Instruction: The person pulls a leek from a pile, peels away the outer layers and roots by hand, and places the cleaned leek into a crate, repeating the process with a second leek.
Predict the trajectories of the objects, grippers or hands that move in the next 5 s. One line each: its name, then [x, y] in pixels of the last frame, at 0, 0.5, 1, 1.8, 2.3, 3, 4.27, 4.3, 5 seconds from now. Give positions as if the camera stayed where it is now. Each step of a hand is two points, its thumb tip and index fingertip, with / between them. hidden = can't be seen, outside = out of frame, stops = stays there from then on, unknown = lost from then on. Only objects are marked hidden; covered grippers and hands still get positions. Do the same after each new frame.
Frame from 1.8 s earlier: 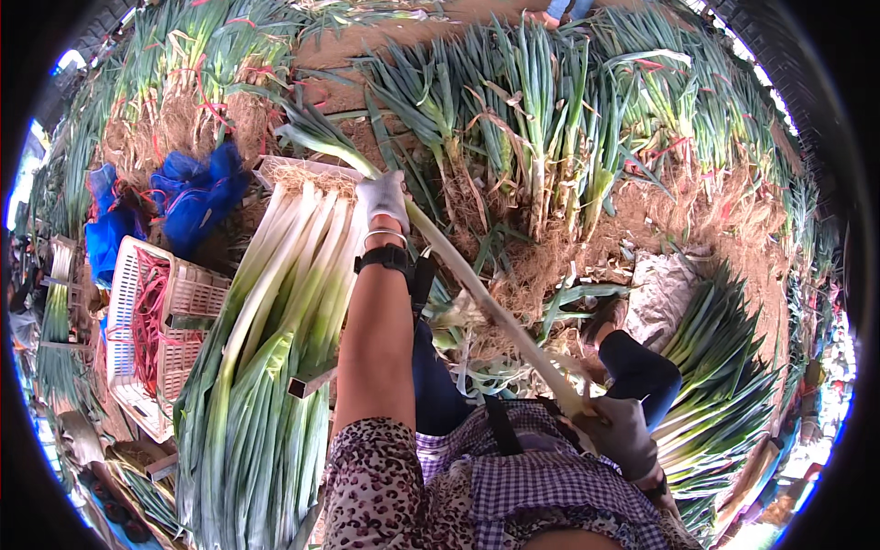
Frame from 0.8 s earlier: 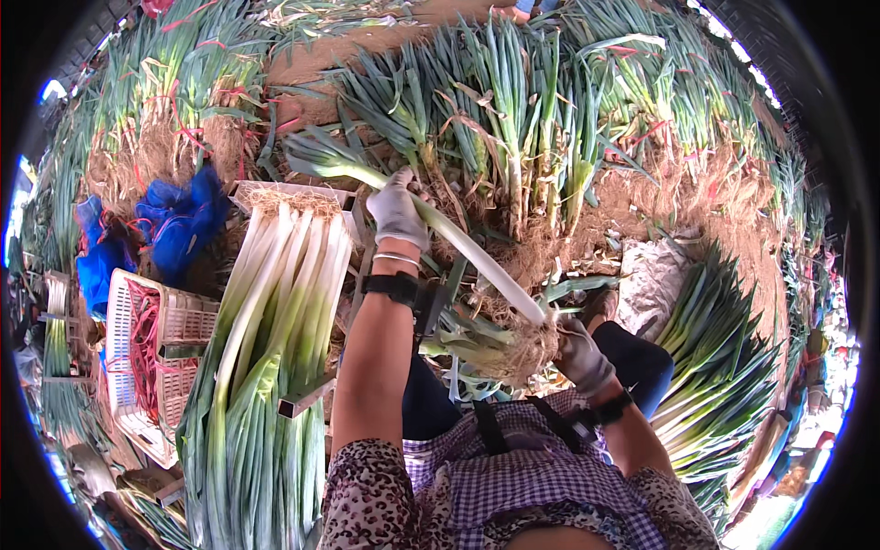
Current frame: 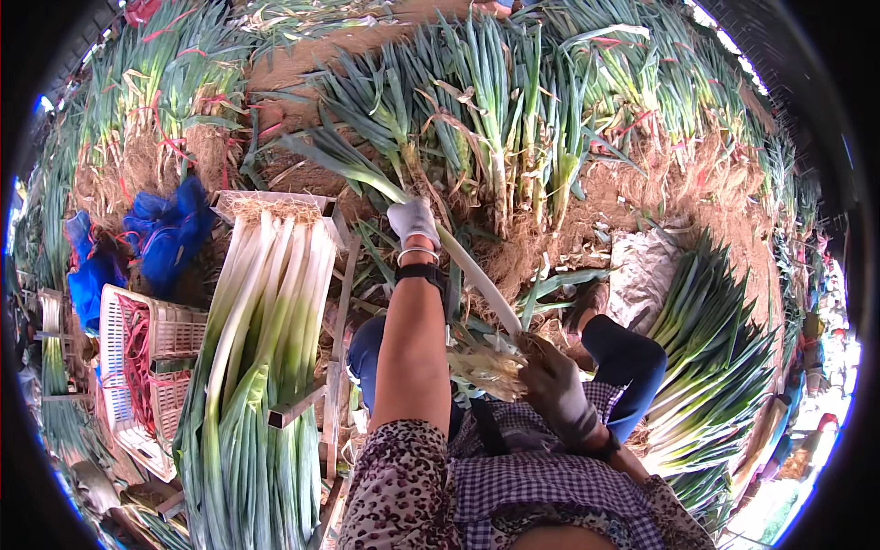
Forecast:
long leek with green leaves: [435, 228] [394, 213] [402, 221] [644, 233] [693, 250] hidden [201, 391] [200, 388] [199, 372]
left hand: [418, 194]/[415, 199] [378, 183]/[373, 190] [378, 195]/[375, 200] [564, 273]/[560, 234] [583, 316]/[603, 287] unknown
right hand: [523, 377]/[523, 349] [544, 335]/[566, 283] [636, 366]/[615, 385] [630, 240]/[612, 235] [650, 329]/[658, 296] [559, 310]/[552, 311] [465, 345]/[466, 346] [467, 345]/[469, 346] [481, 358]/[481, 353]

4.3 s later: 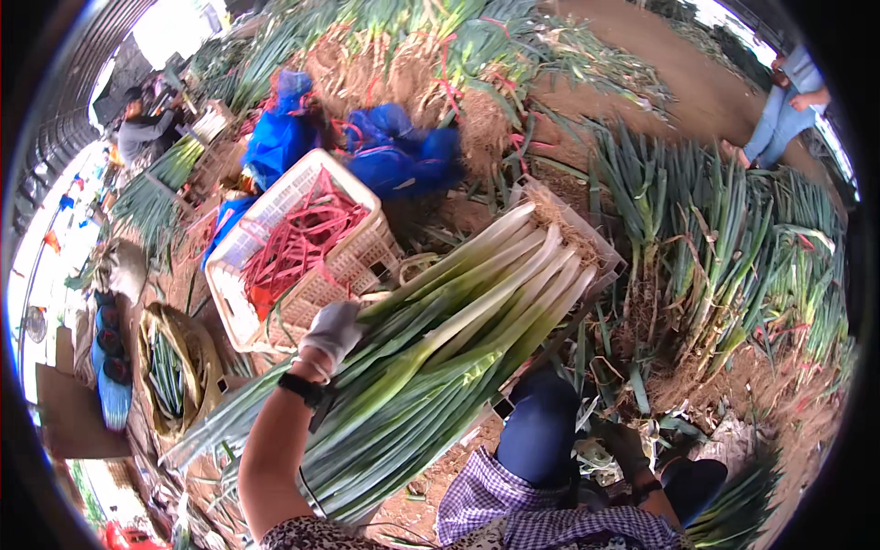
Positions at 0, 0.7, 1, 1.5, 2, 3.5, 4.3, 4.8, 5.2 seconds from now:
long leek with green leaves: [374, 312] [370, 295] [370, 294] [362, 289] hidden hidden hidden hidden hidden
thick leek with broad leaves: hidden hidden hidden [703, 295] [703, 295] [701, 305] [685, 309] [675, 297] [662, 280]
left hand: [365, 326]/[357, 318] [354, 313]/[351, 308] [363, 304]/[346, 303] [370, 294]/[350, 291] [677, 389]/[679, 378] [692, 374]/[685, 373] [689, 375]/[681, 370] [672, 377]/[667, 375] [674, 368]/[671, 371]
right hand: [605, 432]/[602, 432] [606, 448]/[604, 444] [607, 450]/[604, 450] [600, 445]/[601, 442] [651, 385]/[654, 383] [690, 359]/[686, 352] [661, 375]/[660, 369] [651, 381]/[645, 386] [654, 376]/[645, 384]

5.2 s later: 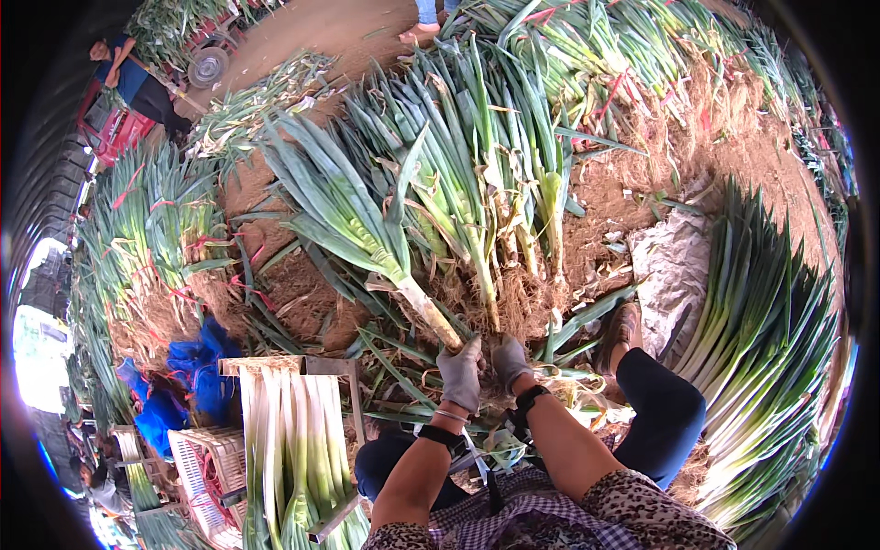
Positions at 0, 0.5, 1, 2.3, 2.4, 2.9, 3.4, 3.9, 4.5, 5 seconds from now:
thick leek with broad leaves: [395, 272] [398, 268] [446, 332] [356, 331] [365, 328] [378, 320] [356, 329] [384, 326] [393, 323] [402, 334]
left hand: [477, 336]/[476, 341] [471, 355]/[468, 366] [405, 332]/[400, 324] [315, 395]/[319, 362] [310, 405]/[310, 369] [349, 362]/[343, 350] [319, 363]/[308, 350] [355, 372]/[342, 347] [362, 361]/[344, 343] [386, 369]/[377, 353]
right hand: [490, 334]/[496, 341] [514, 328]/[521, 324] [466, 383]/[474, 367] [411, 400]/[398, 360] [403, 398]/[394, 359] [425, 406]/[425, 402] [466, 429]/[469, 427] [401, 388]/[399, 352] [392, 398]/[391, 365] [427, 389]/[428, 368]

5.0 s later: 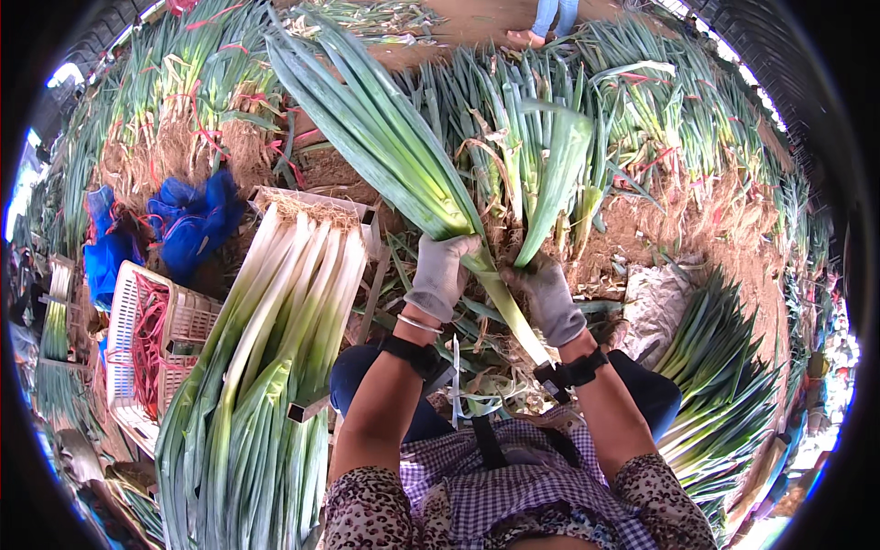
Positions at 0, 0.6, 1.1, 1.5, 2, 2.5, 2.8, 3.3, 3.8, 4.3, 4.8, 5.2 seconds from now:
thick leek with broad leaves: [461, 236] [455, 246] [415, 232] [400, 230] [426, 224] [461, 239] [478, 254] [436, 219] [462, 202] [453, 209] [457, 215] [420, 208]
left hand: [476, 237]/[473, 221] [469, 239]/[464, 223] [417, 214]/[410, 202] [391, 200]/[387, 195] [422, 186]/[414, 183] [452, 219]/[446, 219] [465, 233]/[459, 234] [433, 191]/[423, 181] [456, 195]/[470, 190] [448, 192]/[448, 181] [455, 192]/[450, 183] [391, 171]/[389, 165]
right hand: [503, 270]/[507, 254] [511, 331]/[517, 321] [521, 331]/[538, 274] [529, 331]/[528, 322] [520, 340]/[526, 329] [564, 377]/[565, 367] [577, 380]/[576, 375] [581, 332]/[592, 316] [543, 323]/[550, 289] [526, 300]/[528, 289] [558, 275]/[538, 278] [615, 348]/[599, 348]

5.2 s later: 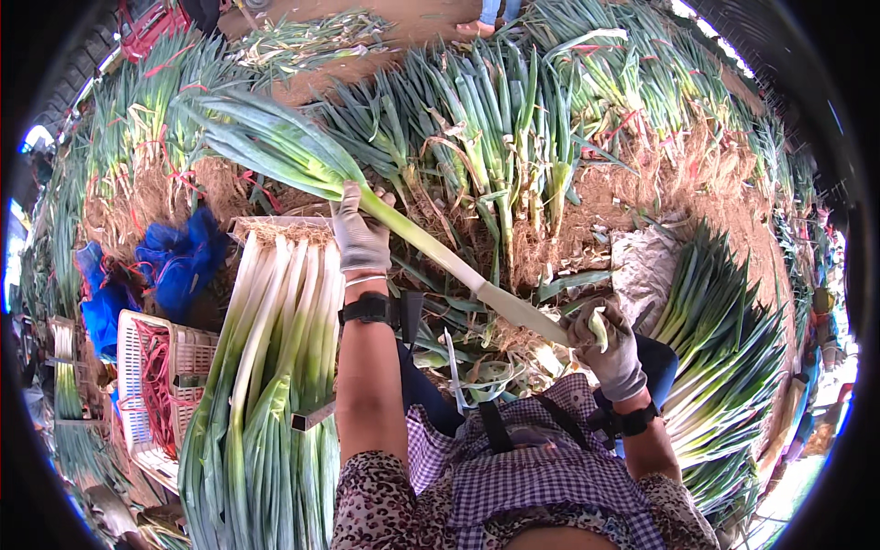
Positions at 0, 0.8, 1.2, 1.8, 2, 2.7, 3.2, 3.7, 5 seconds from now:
thick leek with broad leaves: [382, 212] [355, 222] [390, 214] [446, 249] [457, 266] [456, 271] [425, 241] [417, 256] [728, 361]
left hand: [352, 181]/[351, 176] [309, 196]/[315, 195] [370, 186]/[364, 190] [435, 222]/[429, 226] [447, 242]/[438, 246] [449, 250]/[437, 249] [391, 217]/[386, 222] [421, 233]/[421, 241] [666, 323]/[665, 304]
right hand: [595, 315]/[580, 317] [625, 305]/[623, 293] [509, 322]/[511, 295] [510, 339]/[517, 316] [521, 361]/[527, 328] [551, 377]/[554, 357] [615, 345]/[607, 354] [570, 313]/[572, 300] [667, 428]/[660, 422]

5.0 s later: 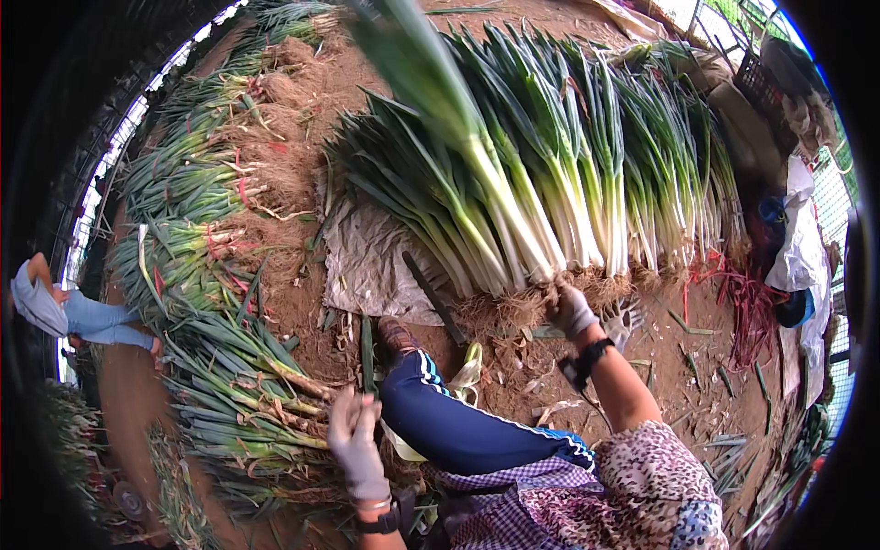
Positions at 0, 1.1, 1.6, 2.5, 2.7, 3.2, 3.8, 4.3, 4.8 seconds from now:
leek with fanned green leaves: [296, 442] [296, 442] [307, 425] [300, 515] [303, 525] [314, 549] [306, 534] [309, 531] [315, 543]
left hand: [366, 409]/[349, 391] [366, 514]/[353, 503] [348, 530]/[337, 521] [288, 531]/[284, 527] outside/[288, 547] outside outside outside outside
right hand: [555, 272]/[545, 281] [348, 421]/[340, 412] [375, 442]/[375, 437] [412, 492]/[398, 480] [341, 534]/[317, 524] [380, 527]/[377, 518] outside/[317, 544] outside/[309, 539] [374, 521]/[368, 508]

